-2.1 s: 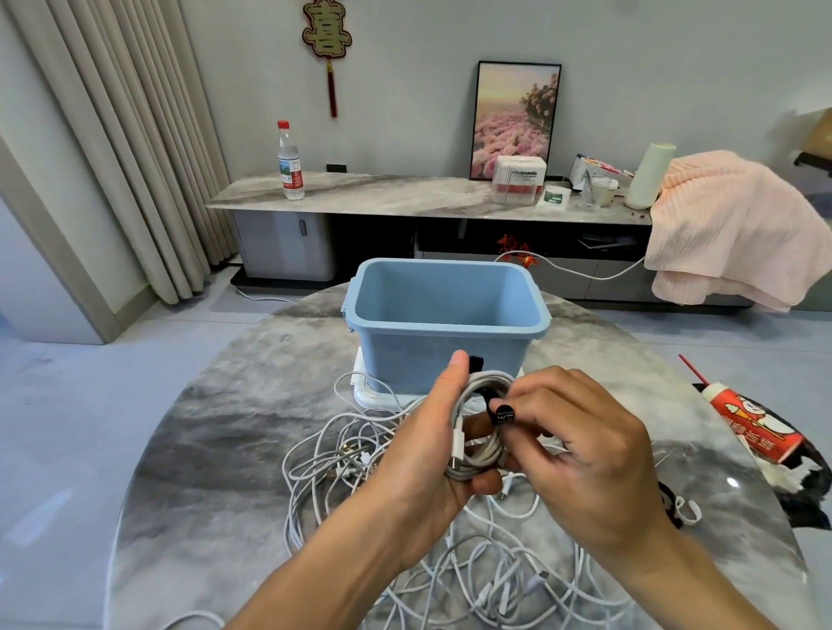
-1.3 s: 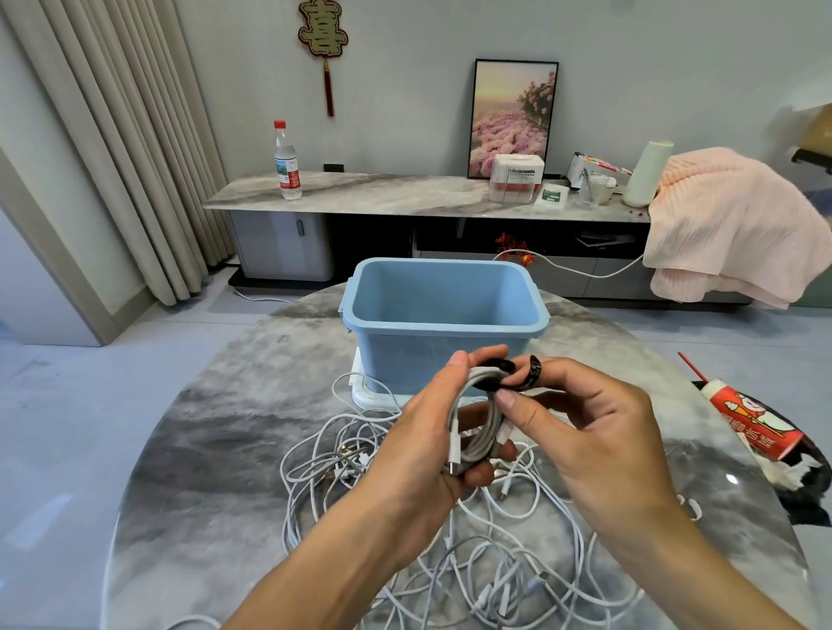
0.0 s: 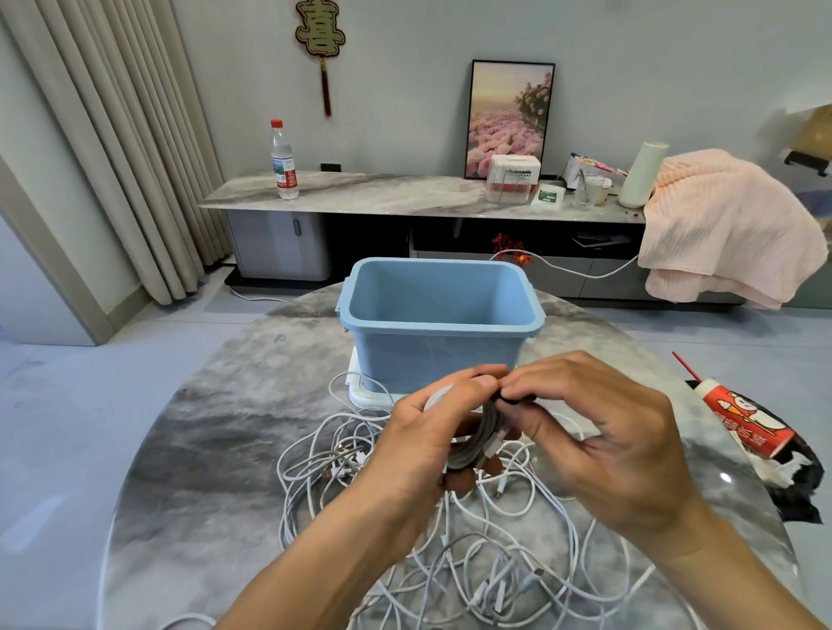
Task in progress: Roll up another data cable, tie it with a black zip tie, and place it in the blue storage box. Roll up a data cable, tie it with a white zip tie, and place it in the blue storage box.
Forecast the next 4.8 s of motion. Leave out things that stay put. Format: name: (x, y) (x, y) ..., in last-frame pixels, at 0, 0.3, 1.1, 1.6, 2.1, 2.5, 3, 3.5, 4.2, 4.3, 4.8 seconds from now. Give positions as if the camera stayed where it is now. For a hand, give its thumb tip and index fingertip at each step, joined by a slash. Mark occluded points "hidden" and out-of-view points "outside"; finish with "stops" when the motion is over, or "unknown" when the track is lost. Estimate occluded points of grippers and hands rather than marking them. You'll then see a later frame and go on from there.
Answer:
white data cable: (471, 429) (483, 427) (462, 407) (460, 409) (472, 441) (464, 419) (504, 366) (427, 317) hidden hidden hidden
black cable tie: (507, 395) (538, 381) (504, 368) (485, 389) (522, 451) (478, 373) (525, 332) hidden hidden hidden hidden
white data cable: hidden hidden hidden hidden hidden hidden hidden hidden (399, 412) (418, 376) (544, 286)
left hand: (501, 384)/(518, 376) (508, 397)/(536, 379) (518, 408)/(538, 375) (504, 419)/(481, 301) (525, 465)/(531, 347) (430, 329)/(523, 397) (371, 319)/(420, 357) (368, 316)/(380, 322) (357, 321)/(364, 312) (389, 339)/(387, 309) (421, 347)/(424, 371)
right hand: (505, 397)/(504, 388) (520, 395)/(525, 385) (508, 390)/(533, 375) (497, 390)/(481, 387) (507, 413)/(472, 440) (504, 406)/(486, 379) (539, 342)/(538, 337) (514, 361)/(501, 362) (409, 403)/(403, 401) (420, 378)/(416, 377) (661, 286)/(648, 283)

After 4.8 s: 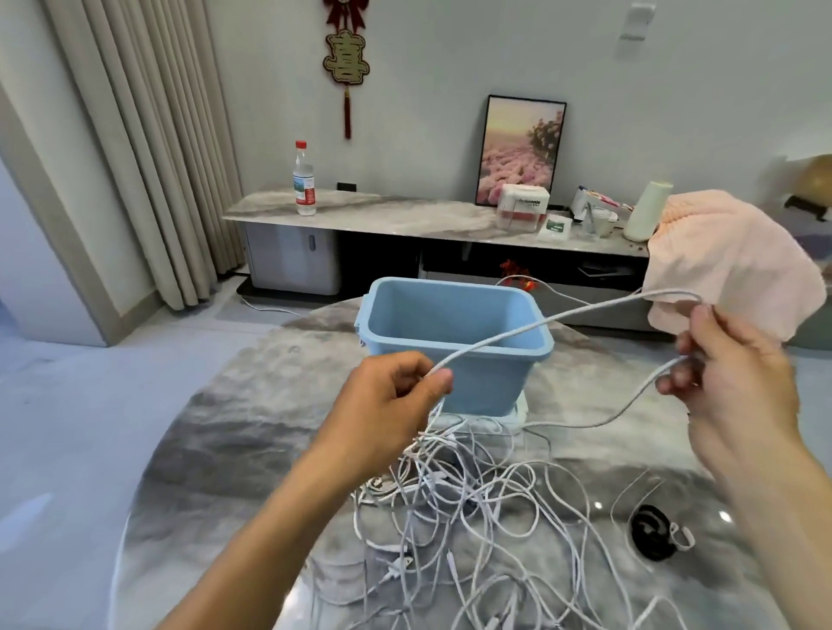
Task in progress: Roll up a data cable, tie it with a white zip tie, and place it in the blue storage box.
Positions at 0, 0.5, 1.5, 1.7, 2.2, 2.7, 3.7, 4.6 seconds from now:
white data cable: (559, 316) (476, 370) (511, 349) (509, 349) (437, 361) (470, 379) (486, 384) (439, 345)
left hand: (443, 366)/(445, 389) (469, 372)/(464, 396) (486, 366)/(467, 423) (483, 376)/(468, 432) (432, 333)/(457, 360) (463, 368)/(478, 396) (479, 391)/(495, 414) (447, 359)/(462, 358)
right hand: (667, 322)/(655, 318) (478, 373)/(460, 368) (527, 346)/(506, 355) (544, 337)/(522, 346) (462, 390)/(456, 422) (484, 387)/(489, 400) (500, 388)/(506, 402) (428, 444)/(435, 454)

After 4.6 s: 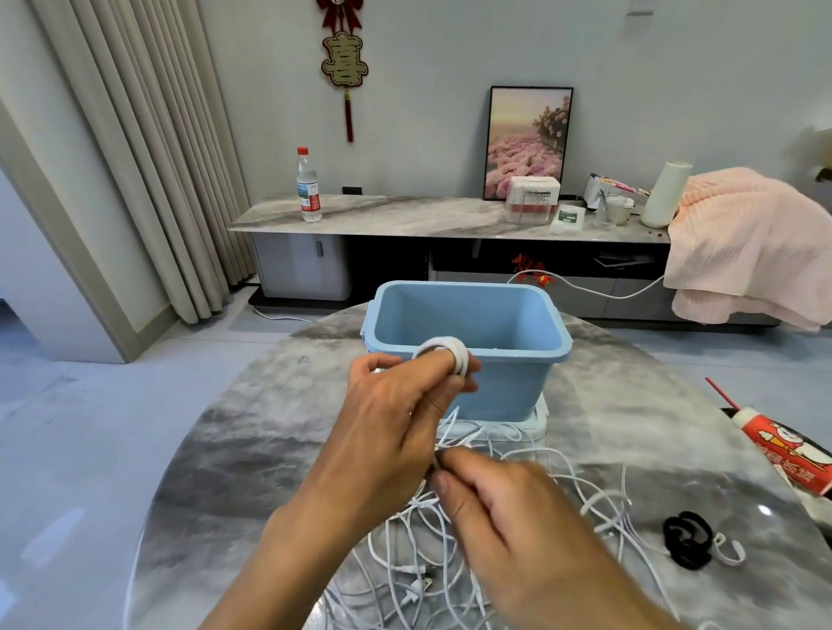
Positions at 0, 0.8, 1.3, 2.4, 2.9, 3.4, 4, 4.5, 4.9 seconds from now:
white data cable: (445, 357) (396, 361) (487, 390) (444, 359) (484, 386) (437, 363) (521, 427) (466, 365) (504, 434)
left hand: (454, 372)/(471, 370) (371, 338)/(390, 311) (481, 384)/(514, 406) (456, 372)/(474, 387) (471, 381)/(523, 395) (441, 357)/(465, 346) (511, 404)/(552, 458) (467, 383)/(489, 376) (496, 412)/(528, 466)
right hand: (436, 471)/(445, 480) (454, 511)/(496, 525) (531, 424)/(521, 430) (447, 456)/(459, 497) (522, 366)/(500, 385) (440, 459)/(438, 479) (576, 378)/(580, 383) (447, 469)/(441, 495) (549, 396)/(582, 383)

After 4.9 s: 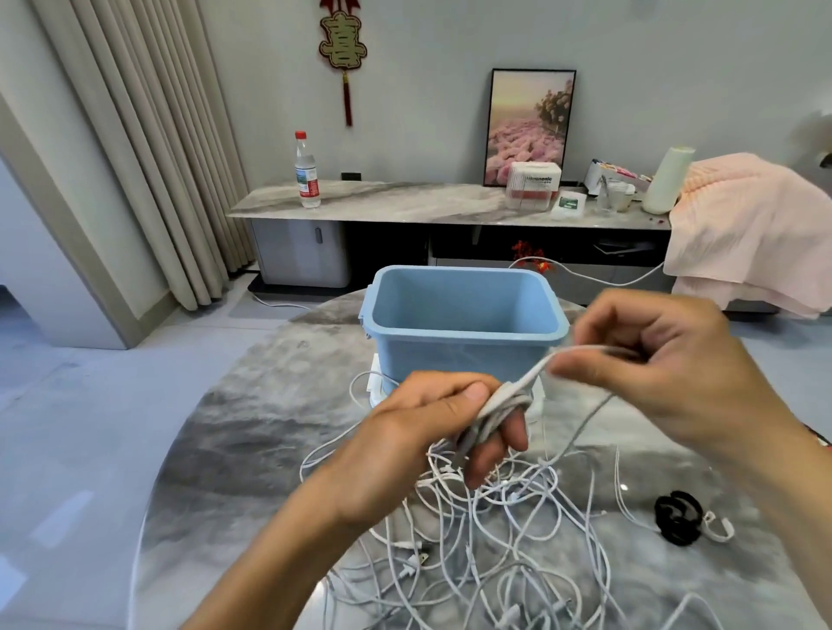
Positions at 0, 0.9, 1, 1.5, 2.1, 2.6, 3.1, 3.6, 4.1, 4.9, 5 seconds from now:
white data cable: (497, 408) (453, 370) (457, 375) (381, 316) (484, 383) (389, 321) (390, 337) (461, 346) (495, 406) (328, 305) (393, 333)
left hand: (489, 388)/(519, 440) (434, 349)/(478, 388) (443, 350)/(484, 391) (372, 304)/(409, 296) (473, 364)/(516, 404) (373, 301)/(414, 297) (357, 317)/(385, 300) (465, 366)/(479, 376) (469, 355)/(502, 414) (297, 265)/(333, 299) (359, 284)/(393, 326)
right hand: (540, 370)/(574, 359) (603, 312)/(571, 320) (603, 311)/(572, 317) (415, 435)/(407, 451) (512, 360)/(530, 358) (422, 420)/(404, 445) (451, 417)/(431, 433) (481, 416)/(476, 430) (541, 374)/(549, 382) (540, 407)/(518, 395) (517, 354)/(494, 350)

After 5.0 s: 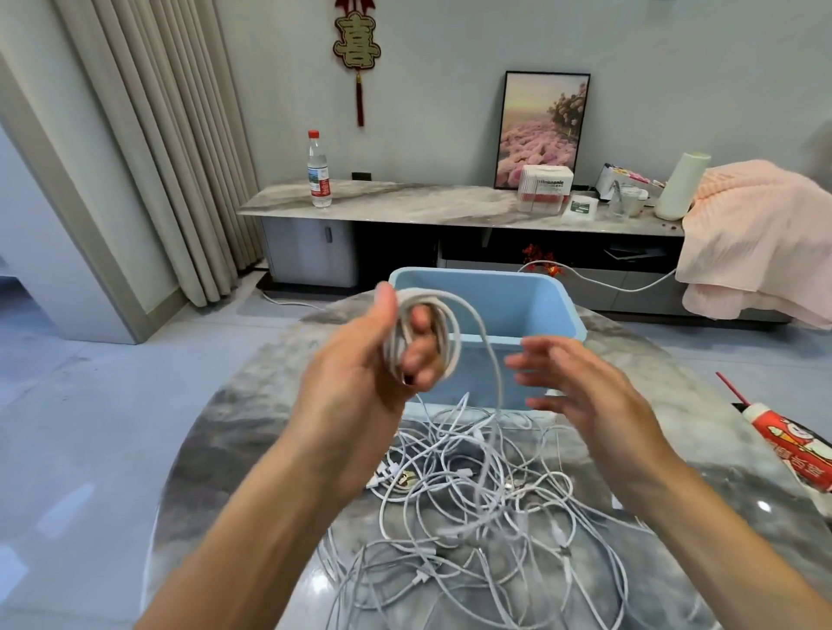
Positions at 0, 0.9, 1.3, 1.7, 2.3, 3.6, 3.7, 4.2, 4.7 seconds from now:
white data cable: (424, 338) (453, 346) (476, 344) (536, 405) (494, 398) (460, 338) (493, 360) (502, 371) (466, 341)
left hand: (390, 287)/(424, 330) (438, 337)/(483, 327) (491, 362)/(502, 368) (533, 396)/(511, 450) (483, 367)/(515, 420) (463, 357)/(474, 366) (485, 370)/(499, 395) (481, 354)/(547, 366) (470, 349)/(492, 362)
right hand: (542, 361)/(518, 356) (479, 402)/(461, 424) (469, 433)/(469, 443) (532, 431)/(571, 428) (586, 402)/(553, 399) (544, 432)/(567, 455) (587, 388)/(585, 404) (531, 372)/(520, 404) (478, 429)/(487, 432)

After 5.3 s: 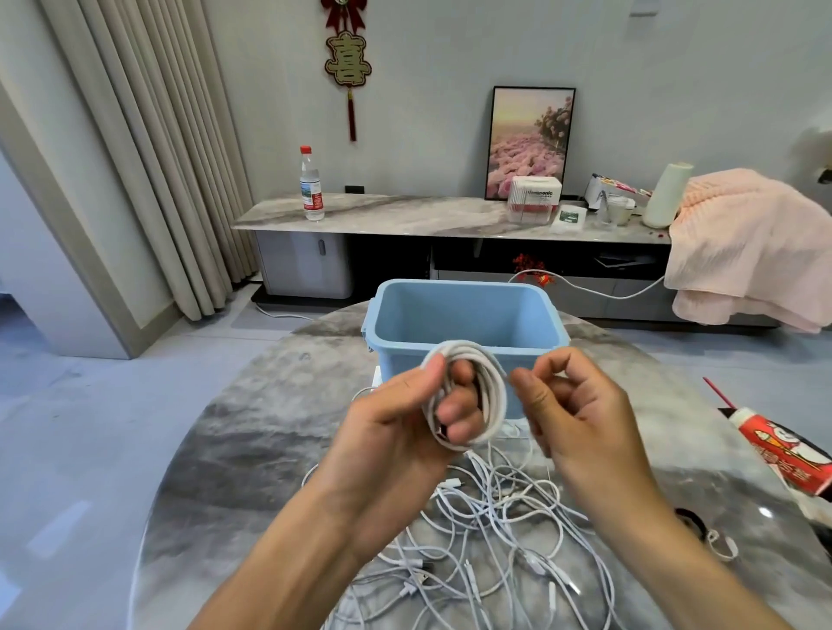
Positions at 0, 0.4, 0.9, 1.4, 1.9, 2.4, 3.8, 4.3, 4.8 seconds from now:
white data cable: (464, 394) (427, 373) (448, 383) (454, 394) (448, 387) (452, 388) (442, 429) (454, 432) (515, 408)
left hand: (450, 357)/(470, 378) (402, 337)/(425, 347) (456, 374)/(467, 352) (468, 395)/(476, 364) (454, 377)/(467, 356) (487, 412)/(486, 374) (423, 396)/(446, 429) (429, 386)/(446, 393) (490, 410)/(512, 367)
right hand: (509, 383)/(526, 401) (472, 418)/(456, 407) (479, 421)/(500, 425) (478, 425)/(509, 432) (478, 438)/(486, 428) (470, 432)/(493, 446) (415, 463)/(435, 386) (420, 448)/(449, 388) (502, 394)/(520, 380)

